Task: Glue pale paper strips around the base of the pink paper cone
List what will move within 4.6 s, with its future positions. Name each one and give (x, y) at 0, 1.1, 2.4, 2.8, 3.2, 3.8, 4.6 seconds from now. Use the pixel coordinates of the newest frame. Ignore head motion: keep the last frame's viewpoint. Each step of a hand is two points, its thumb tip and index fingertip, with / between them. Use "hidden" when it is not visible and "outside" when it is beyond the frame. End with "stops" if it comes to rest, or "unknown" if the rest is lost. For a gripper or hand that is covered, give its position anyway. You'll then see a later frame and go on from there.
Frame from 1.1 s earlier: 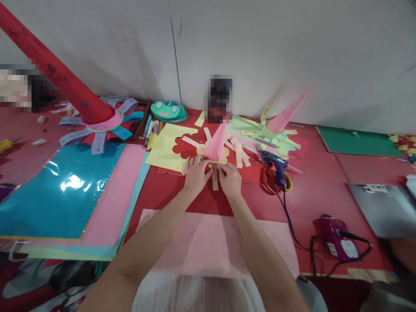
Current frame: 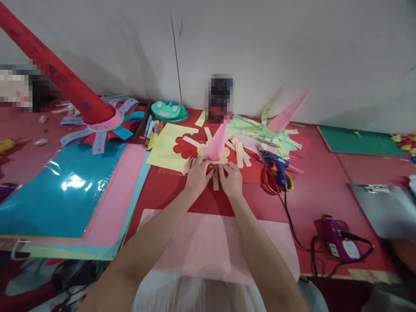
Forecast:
pink paper cone with yellow flower base: (217, 146) (217, 145) (219, 129) (230, 133) (217, 140) stops
left hand: (212, 168)/(213, 166) (211, 169)/(215, 164) (221, 137)/(217, 124) (225, 144)/(233, 123) (217, 149)/(220, 132) (215, 144)/(208, 124) (208, 173)/(214, 166)
right hand: (221, 165)/(216, 168) (222, 165)/(217, 168) (235, 159)/(228, 163) (234, 160)/(227, 163) (236, 161)/(228, 166) (243, 163)/(244, 162) (245, 163)/(245, 166)

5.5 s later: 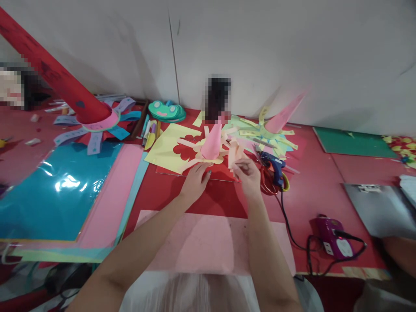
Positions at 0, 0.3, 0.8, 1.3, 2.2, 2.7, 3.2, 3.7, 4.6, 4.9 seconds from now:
blue hot glue gun: (274, 166) (274, 166) (274, 166) (274, 166) (274, 166) (274, 166) (274, 166) (274, 166) (292, 159) (250, 159)
pale peach paper strip: (232, 156) (212, 167) (210, 170) (210, 169) (210, 169) (213, 169) (215, 171) (210, 170) (200, 170) (201, 171)
bunch of loose pale paper strips: (239, 153) (234, 156) (232, 159) (238, 159) (243, 155) (243, 159) stops
left hand: (208, 171)/(213, 165) (210, 169)/(211, 166) (211, 171)/(209, 172) (211, 171)/(209, 172) (211, 171)/(209, 173) (210, 173)/(210, 175) (210, 172)/(210, 162) (202, 171)/(214, 165) (198, 169)/(201, 163) (199, 171)/(202, 164)
right hand: (233, 165)/(236, 164) (215, 178)/(218, 177) (229, 166)/(232, 167) (237, 162)/(239, 160) (246, 162)/(247, 160) (222, 167)/(223, 156) (220, 172)/(217, 170) (267, 160)/(269, 158) (290, 166)/(289, 166) (244, 164)/(256, 163)

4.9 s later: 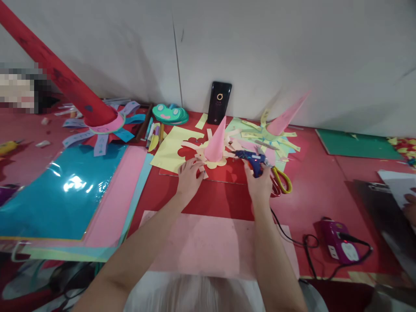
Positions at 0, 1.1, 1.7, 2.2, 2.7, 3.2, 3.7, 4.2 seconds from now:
blue hot glue gun: (252, 160) (233, 163) (234, 163) (237, 166) (244, 160) (280, 158) (269, 164) (270, 166)
left hand: (201, 172)/(205, 165) (201, 172)/(206, 165) (201, 172)/(207, 165) (202, 172)/(206, 165) (201, 172)/(206, 165) (201, 172)/(206, 165) (201, 170)/(205, 162) (205, 179)/(205, 175)
right hand: (247, 165)/(258, 164) (234, 174)/(239, 166) (236, 174)/(243, 166) (233, 174)/(243, 170) (241, 167)/(246, 167) (280, 165)/(280, 166) (274, 164)/(274, 166) (223, 167)/(221, 170)

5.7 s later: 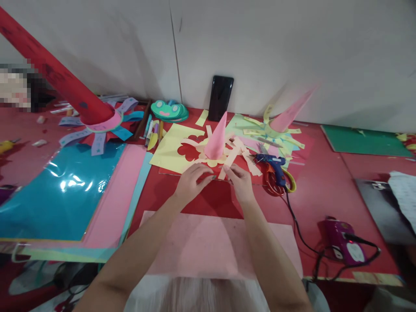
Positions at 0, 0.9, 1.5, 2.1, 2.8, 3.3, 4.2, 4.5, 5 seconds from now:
pale peach paper strip: (228, 164) (224, 171) (239, 177) (225, 186) (228, 189) (229, 191) (226, 182) stops
left hand: (213, 175)/(213, 175) (217, 184)/(214, 189) (219, 176)/(219, 190) (220, 183)/(213, 189) (219, 188)/(221, 187) (218, 186)/(223, 186) (220, 186)/(222, 181) stops
right hand: (224, 166)/(224, 174) (227, 165)/(222, 164) (252, 166)/(241, 173) (239, 184)/(233, 189) (248, 189)/(241, 193) (248, 190)/(242, 195) (238, 169)/(233, 173) stops

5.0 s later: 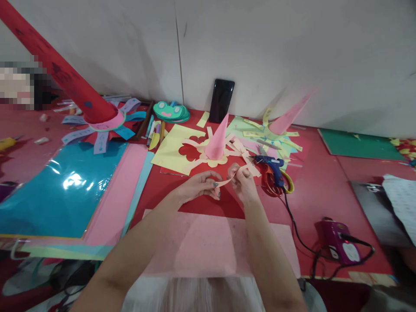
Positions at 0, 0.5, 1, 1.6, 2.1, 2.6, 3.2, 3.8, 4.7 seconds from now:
pale peach paper strip: (224, 182) (218, 176) (220, 173) (223, 172) (224, 171) (225, 167) (230, 165) (220, 170) (223, 168)
left hand: (219, 185)/(220, 180) (220, 177)/(215, 184) (218, 177)/(214, 184) (220, 182)/(216, 187) (219, 180)/(214, 184) (215, 172)/(210, 176) (217, 176)/(210, 177) (216, 174)/(214, 175) (212, 173)/(212, 173)
right hand: (238, 169)/(234, 175) (222, 167)/(219, 170) (229, 164)/(227, 172) (230, 163)/(230, 171) (236, 161)/(234, 170) (238, 162)/(235, 168) (244, 160)/(242, 166) (232, 169)/(228, 174) (231, 164)/(228, 174)

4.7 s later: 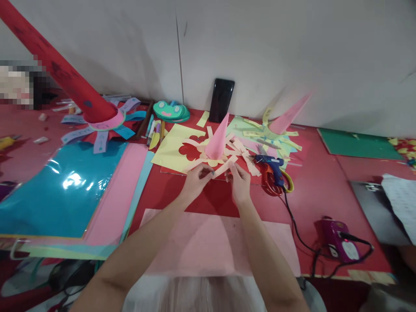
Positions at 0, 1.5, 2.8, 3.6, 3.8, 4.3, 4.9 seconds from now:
pale peach paper strip: (224, 167) (212, 169) (216, 173) (217, 170) (216, 170) (210, 165) (215, 171)
left hand: (212, 172)/(212, 172) (211, 176)/(204, 172) (213, 182)/(220, 181) (212, 177)/(220, 180) (210, 172)/(217, 172) (207, 165)/(212, 165) (212, 171)/(215, 172)
right hand: (232, 163)/(228, 173) (222, 166)/(219, 163) (225, 166)/(221, 162) stops

